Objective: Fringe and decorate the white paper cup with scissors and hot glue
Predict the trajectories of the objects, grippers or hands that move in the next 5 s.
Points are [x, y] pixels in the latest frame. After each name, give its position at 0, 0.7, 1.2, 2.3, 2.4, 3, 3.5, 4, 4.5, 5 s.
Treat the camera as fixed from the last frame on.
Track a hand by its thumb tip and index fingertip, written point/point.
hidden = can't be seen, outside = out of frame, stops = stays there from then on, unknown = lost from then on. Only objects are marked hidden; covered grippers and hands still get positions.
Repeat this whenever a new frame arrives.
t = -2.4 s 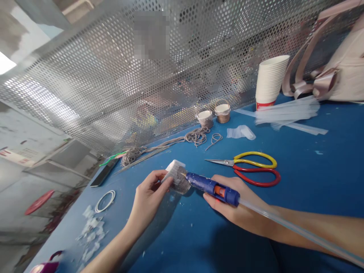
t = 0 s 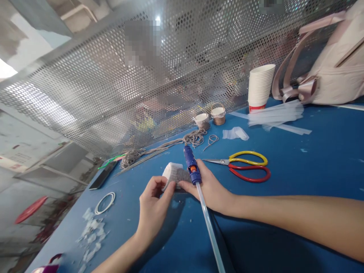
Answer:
blue hot glue gun: [192, 165] [194, 168] [201, 165] [213, 181] [213, 181] [194, 214] [195, 218] stops
fringed white paper cup: [176, 176] [176, 178] [175, 176] [175, 175] [175, 175] [174, 175] [177, 186] [176, 189] stops
left hand: [173, 182]/[170, 187] [159, 176]/[167, 188] [163, 177]/[170, 177] [147, 188]/[158, 180] [148, 191]/[158, 184] [163, 185]/[170, 184] [163, 184]/[170, 183] [163, 188]/[169, 187] [162, 192]/[168, 191] [162, 192]/[168, 190]
right hand: [182, 184]/[190, 173] [186, 189]/[190, 177] [189, 178]/[193, 173] [200, 195]/[209, 191] [201, 197]/[209, 193] [201, 216]/[197, 217] [200, 218]/[194, 220] [200, 219]/[196, 222] [199, 222]/[198, 226] [199, 221]/[199, 226]

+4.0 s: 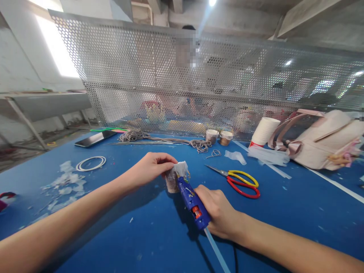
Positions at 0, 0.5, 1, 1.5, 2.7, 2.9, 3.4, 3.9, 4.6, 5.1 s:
blue hot glue gun: [193, 203] [194, 204] [196, 204] [194, 205] [205, 172] [193, 164] [195, 169] [202, 174] [213, 179] [212, 178]
fringed white paper cup: [176, 177] [177, 178] [177, 177] [179, 176] [179, 176] [180, 178] [180, 181] [181, 180] [181, 180] [185, 180]
left hand: [176, 165]/[178, 169] [175, 167]/[177, 171] [175, 168]/[177, 170] [175, 167]/[177, 170] [174, 171]/[176, 172] [175, 175]/[176, 175] [178, 180]/[178, 181] [177, 179]/[177, 185] [175, 205]/[183, 197] [171, 214]/[181, 192]
right hand: [197, 205]/[193, 207] [198, 206]/[196, 209] [198, 206]/[197, 210] [197, 207]/[197, 212] [193, 181]/[198, 179] [180, 177]/[188, 171] [182, 182]/[190, 176] [192, 185]/[196, 181] [205, 189]/[206, 185] [205, 189]/[209, 185]

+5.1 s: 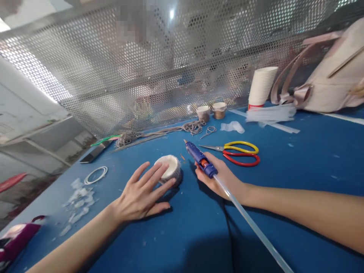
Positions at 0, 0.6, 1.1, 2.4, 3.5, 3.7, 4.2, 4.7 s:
fringed white paper cup: [169, 171] [171, 171] [170, 170] [170, 170] [170, 170] [170, 170] [170, 170] [168, 163]
left hand: [168, 204]/[174, 182] [164, 201]/[173, 182] [158, 209]/[161, 199] [121, 218]/[129, 192] [111, 209]/[124, 200] [121, 210]/[121, 212] [138, 193]/[145, 184] [158, 165]/[157, 168]

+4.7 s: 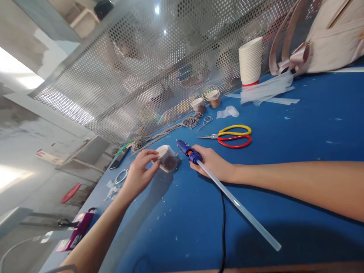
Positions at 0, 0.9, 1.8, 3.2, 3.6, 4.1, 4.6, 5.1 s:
blue hot glue gun: [189, 152] [191, 152] [198, 149] [193, 152] [190, 154] [189, 173] [189, 177] [189, 180]
left hand: [158, 160]/[160, 163] [199, 204]/[198, 171] [154, 191]/[150, 179] [165, 161]/[166, 153] [164, 153]/[166, 155] [162, 161]/[168, 158] [160, 161]/[164, 161] [164, 164]/[166, 163]
right hand: [191, 165]/[195, 160] [193, 163]/[194, 160] [193, 161]/[197, 157] [193, 164]/[194, 162] [192, 166]/[194, 162] [192, 178]/[191, 177] [192, 180]/[191, 181] [192, 181]/[192, 184]

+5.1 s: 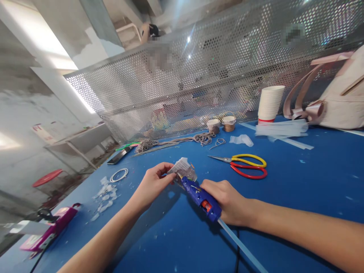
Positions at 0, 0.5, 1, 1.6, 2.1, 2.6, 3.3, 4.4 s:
blue hot glue gun: [201, 199] [202, 201] [202, 201] [202, 202] [206, 196] [207, 194] [202, 201] [211, 172]
left hand: [177, 174]/[178, 173] [177, 176]/[180, 174] [177, 179]/[182, 174] [177, 179]/[183, 175] [175, 178]/[180, 174] [174, 172]/[177, 174] [176, 175]/[181, 176] [179, 177]/[180, 181]
right hand: [204, 201]/[204, 204] [203, 202]/[201, 203] [203, 204]/[202, 204] [202, 206]/[205, 207] [206, 200]/[208, 202] [206, 198]/[207, 200] [203, 206]/[207, 208] [200, 180]/[203, 177]

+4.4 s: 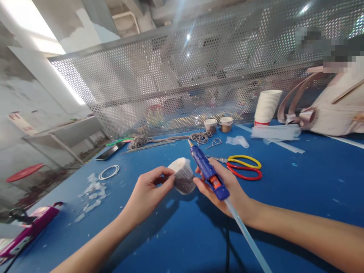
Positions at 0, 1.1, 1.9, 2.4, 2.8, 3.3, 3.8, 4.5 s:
blue hot glue gun: [209, 173] [201, 185] [204, 183] [201, 185] [200, 189] [198, 187] [204, 183] [207, 178]
fringed white paper cup: [183, 175] [186, 193] [186, 193] [186, 194] [185, 194] [186, 194] [186, 193] [184, 184]
left hand: [175, 177]/[176, 181] [185, 192]/[183, 192] [171, 194]/[182, 195] [176, 198]/[187, 197] [180, 198]/[184, 201] [182, 201]/[189, 195] [174, 192]/[181, 194] [168, 178]/[174, 180]
right hand: [197, 181]/[201, 177] [196, 196]/[199, 191] [196, 195]/[198, 187] [195, 197]/[201, 191] [190, 200]/[200, 194] [191, 199]/[198, 190] [194, 199]/[196, 187] [194, 194]/[193, 181]

